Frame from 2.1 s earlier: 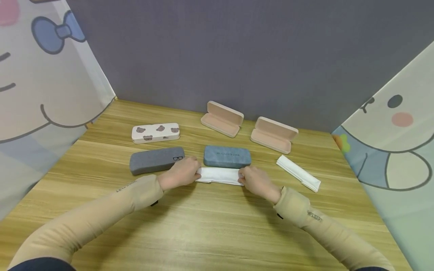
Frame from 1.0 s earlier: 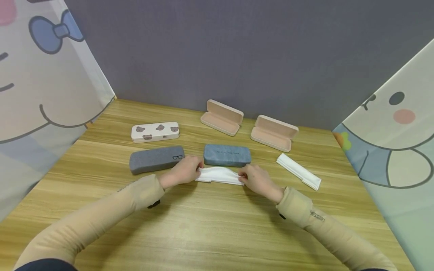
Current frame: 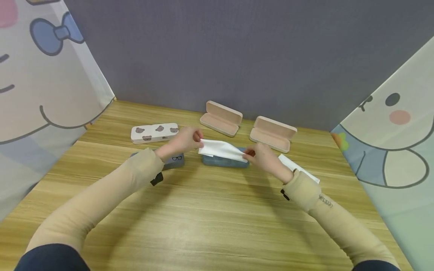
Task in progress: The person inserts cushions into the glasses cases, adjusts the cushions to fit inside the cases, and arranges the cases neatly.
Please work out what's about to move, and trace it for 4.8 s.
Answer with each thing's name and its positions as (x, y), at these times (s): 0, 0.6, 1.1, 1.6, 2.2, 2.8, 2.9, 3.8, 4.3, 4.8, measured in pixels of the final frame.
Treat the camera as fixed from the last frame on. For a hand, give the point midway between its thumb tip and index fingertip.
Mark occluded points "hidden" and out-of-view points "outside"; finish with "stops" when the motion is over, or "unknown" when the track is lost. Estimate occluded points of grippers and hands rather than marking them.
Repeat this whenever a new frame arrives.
folded white cloth: (222, 150) (223, 132) (220, 119) (220, 117) (220, 119) (220, 122) (220, 123) (220, 126) stops
left hand: (201, 144) (202, 125) (200, 110) (201, 106) (203, 109) (202, 111) (203, 111) (204, 112) (205, 110) (206, 103)
right hand: (243, 158) (244, 138) (238, 126) (233, 124) (233, 125) (232, 127) (232, 128) (233, 129) (236, 130) (239, 118)

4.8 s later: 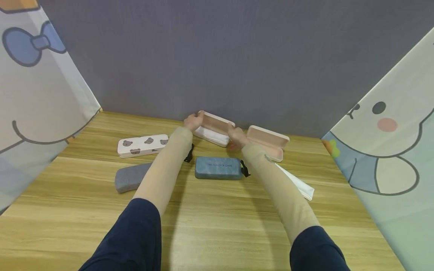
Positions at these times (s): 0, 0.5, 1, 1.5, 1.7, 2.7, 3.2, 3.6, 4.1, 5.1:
left hand: (197, 112) (196, 112) (195, 114) (194, 118) (194, 119) (192, 124) (194, 130) (193, 132) stops
right hand: (231, 127) (235, 127) (234, 126) (233, 128) (232, 129) (232, 129) (232, 131) (232, 131) (231, 132) (228, 142)

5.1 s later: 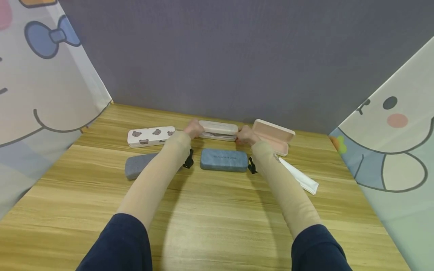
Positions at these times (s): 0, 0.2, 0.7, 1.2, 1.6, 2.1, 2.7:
left hand: (198, 127) (196, 126) (196, 130) (192, 131) (191, 133) (195, 129) unknown

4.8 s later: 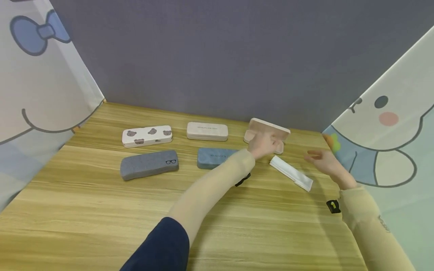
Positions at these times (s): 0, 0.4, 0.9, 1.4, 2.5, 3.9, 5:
folded white cloth: (292, 173) (292, 173) (292, 173) (290, 173) (290, 174) (288, 156) (272, 136)
left hand: (279, 142) (280, 146) (277, 153) (278, 156) (276, 160) (267, 145) (255, 126)
right hand: (310, 154) (310, 163) (309, 171) (307, 174) (305, 181) (314, 164) (295, 139)

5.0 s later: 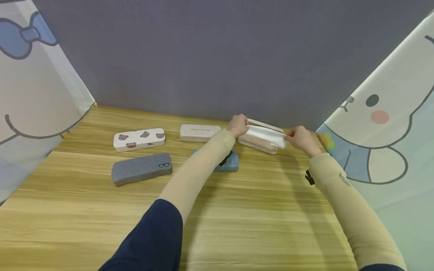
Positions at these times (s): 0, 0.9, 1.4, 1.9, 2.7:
right hand: (289, 139) (284, 140) (280, 142) (279, 142) unknown

